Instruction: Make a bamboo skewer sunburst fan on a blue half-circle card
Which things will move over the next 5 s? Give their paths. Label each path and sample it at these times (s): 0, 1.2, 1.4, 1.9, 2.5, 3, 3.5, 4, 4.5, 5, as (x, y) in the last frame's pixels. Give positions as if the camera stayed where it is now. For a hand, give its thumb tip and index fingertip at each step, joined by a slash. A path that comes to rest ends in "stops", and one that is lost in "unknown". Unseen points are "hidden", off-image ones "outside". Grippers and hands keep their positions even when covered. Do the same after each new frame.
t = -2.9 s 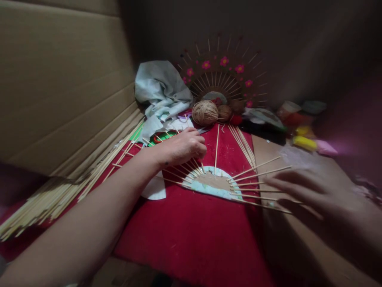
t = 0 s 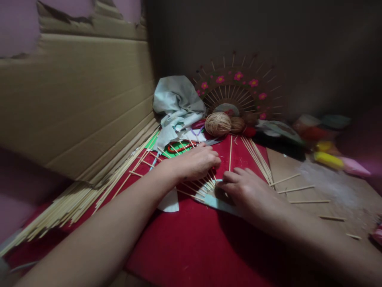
bamboo skewer: (213, 175) (214, 175) (214, 175) hidden hidden hidden (208, 165) stops
left hand: (213, 166)/(211, 173) (212, 165)/(211, 174) (210, 165)/(210, 174) (219, 174)/(215, 180) (217, 172)/(214, 179) (218, 173)/(216, 180) (203, 147)/(205, 151) (201, 148)/(205, 145) (203, 152)/(205, 155) (205, 155)/(206, 159)
right hand: (224, 191)/(219, 196) (228, 190)/(220, 192) (241, 194)/(235, 198) (245, 219)/(235, 223) (222, 184)/(221, 192) (222, 179)/(219, 183) (219, 180)/(220, 186) (219, 181)/(219, 185) (219, 178)/(217, 184) (221, 177)/(220, 187)

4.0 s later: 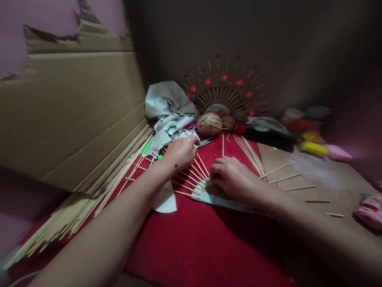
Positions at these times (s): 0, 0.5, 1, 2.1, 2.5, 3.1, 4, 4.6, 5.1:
left hand: (195, 149)/(199, 145) (197, 152)/(199, 155) (199, 155)/(201, 159) (185, 132)/(190, 131) (188, 132)/(192, 132) (207, 140)/(211, 140) (204, 135)/(203, 138) (254, 159)/(248, 162) (251, 155)/(247, 156)
right hand: (214, 178)/(214, 182) (213, 176)/(212, 182) (216, 175)/(215, 184) (215, 176)/(216, 182) (234, 181)/(241, 188) (259, 204)/(252, 215) (257, 216)/(254, 221) (239, 210)/(243, 216) (241, 213)/(246, 221)

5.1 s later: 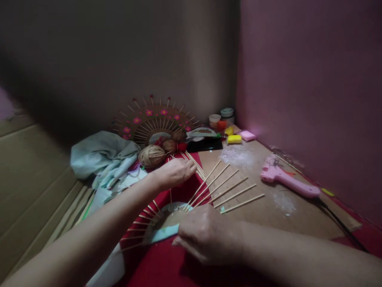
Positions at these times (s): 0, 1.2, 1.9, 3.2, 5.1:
blue half-circle card with skewer spokes: (171, 222) (172, 222) (175, 225) (186, 243) (177, 241)
bamboo skewer: (195, 168) (116, 179) (58, 195) hidden hidden
left hand: (190, 170)/(190, 172) (136, 183)/(142, 191) (88, 189)/(95, 193) unknown
right hand: (173, 242)/(186, 244) (178, 241)/(173, 215) (181, 235)/(169, 197) (196, 252)/(180, 215) (186, 253)/(172, 217)

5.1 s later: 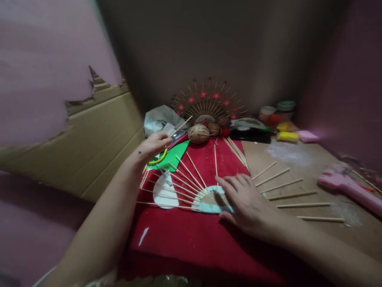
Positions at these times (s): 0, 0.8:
right hand: (223, 210)/(216, 181) (228, 206)/(219, 189)

